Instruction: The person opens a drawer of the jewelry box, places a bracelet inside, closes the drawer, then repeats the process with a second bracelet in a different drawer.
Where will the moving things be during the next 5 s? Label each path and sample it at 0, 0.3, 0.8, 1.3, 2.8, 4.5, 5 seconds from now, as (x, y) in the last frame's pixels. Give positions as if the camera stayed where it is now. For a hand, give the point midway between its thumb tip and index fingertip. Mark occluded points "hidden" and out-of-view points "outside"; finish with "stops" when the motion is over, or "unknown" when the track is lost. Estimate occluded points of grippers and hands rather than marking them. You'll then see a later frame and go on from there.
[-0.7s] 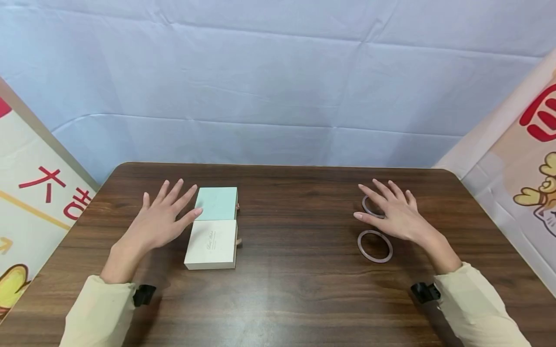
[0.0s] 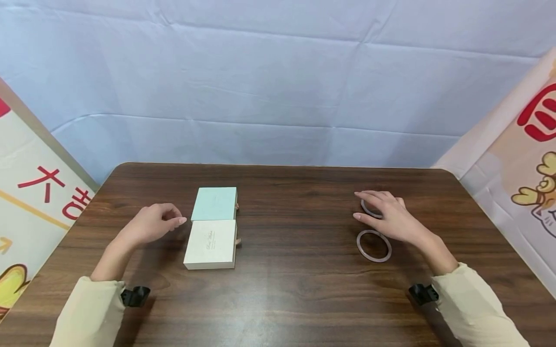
left hand: (190, 221) (193, 230) (197, 232) stops
right hand: (361, 205) (360, 208) (359, 211) (347, 220) (304, 232) (250, 241) (246, 240)

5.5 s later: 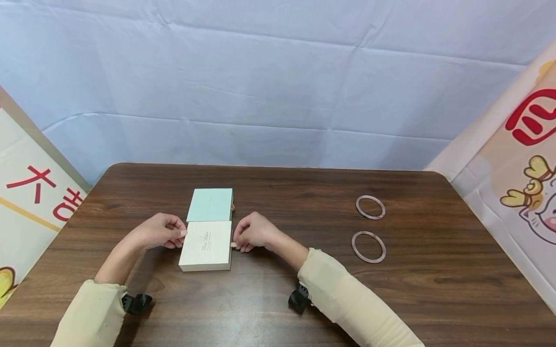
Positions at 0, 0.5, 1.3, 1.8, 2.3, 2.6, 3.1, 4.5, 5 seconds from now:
cream jewelry box drawer with black lining: (231, 245) (231, 245) (236, 245) (240, 243) (244, 244) (247, 243) (248, 244) stops
right hand: (242, 244) (245, 244) (257, 243) (266, 242) (274, 242) (278, 242) (279, 242) (285, 241) (299, 223)

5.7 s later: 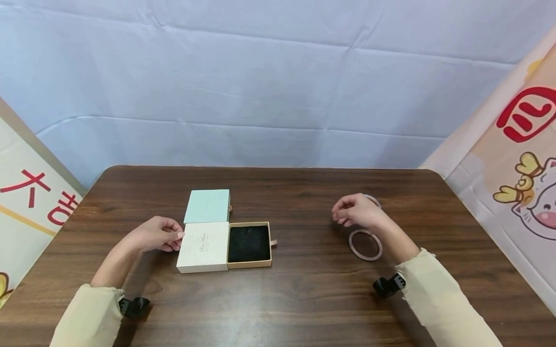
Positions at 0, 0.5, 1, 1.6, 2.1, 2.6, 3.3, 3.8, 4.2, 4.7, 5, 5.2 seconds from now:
pale pink bangle bracelet: (366, 245) (366, 245) (366, 245) (366, 245) (365, 245) (361, 242) (359, 241) (355, 238) (346, 229) (326, 223) (315, 222) (303, 223)
right hand: (341, 213) (362, 216) (369, 224) (370, 228) (371, 230) (372, 231) (371, 231) (370, 228) (362, 218) (342, 211) (332, 211) (321, 211)

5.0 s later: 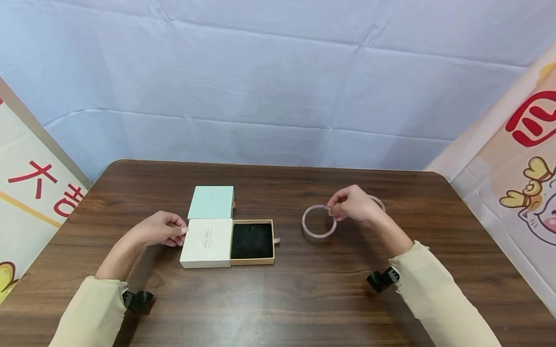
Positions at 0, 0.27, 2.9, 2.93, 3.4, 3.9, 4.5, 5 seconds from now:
pale pink bangle bracelet: (320, 222) (308, 222) (265, 234) (265, 235) (262, 236) (257, 238) (255, 239) (254, 241)
right hand: (336, 210) (325, 211) (282, 222) (282, 222) (280, 223) (276, 226) stops

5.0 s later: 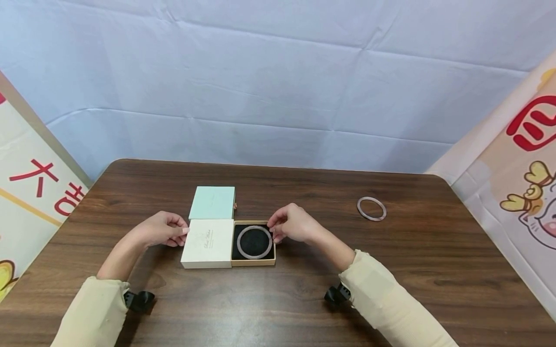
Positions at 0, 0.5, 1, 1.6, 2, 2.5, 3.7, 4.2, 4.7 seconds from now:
right hand: (277, 229) (282, 228) (287, 235) (285, 241) (285, 244) (285, 245) (284, 245) (281, 246) (279, 243)

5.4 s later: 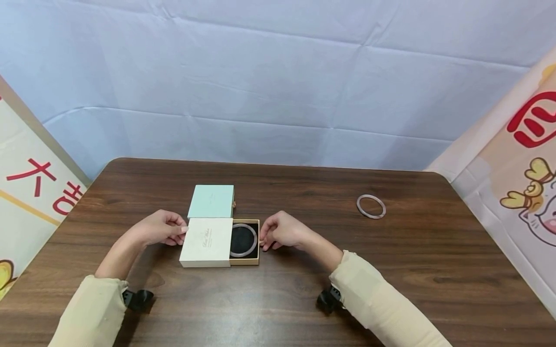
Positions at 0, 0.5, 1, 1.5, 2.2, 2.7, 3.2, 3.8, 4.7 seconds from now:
cream jewelry box drawer with black lining: (244, 242) (242, 242) (240, 242) (236, 242) stops
right hand: (272, 241) (266, 241) (261, 240) (254, 241) (245, 243) (244, 244) (246, 242) (257, 238) (258, 239)

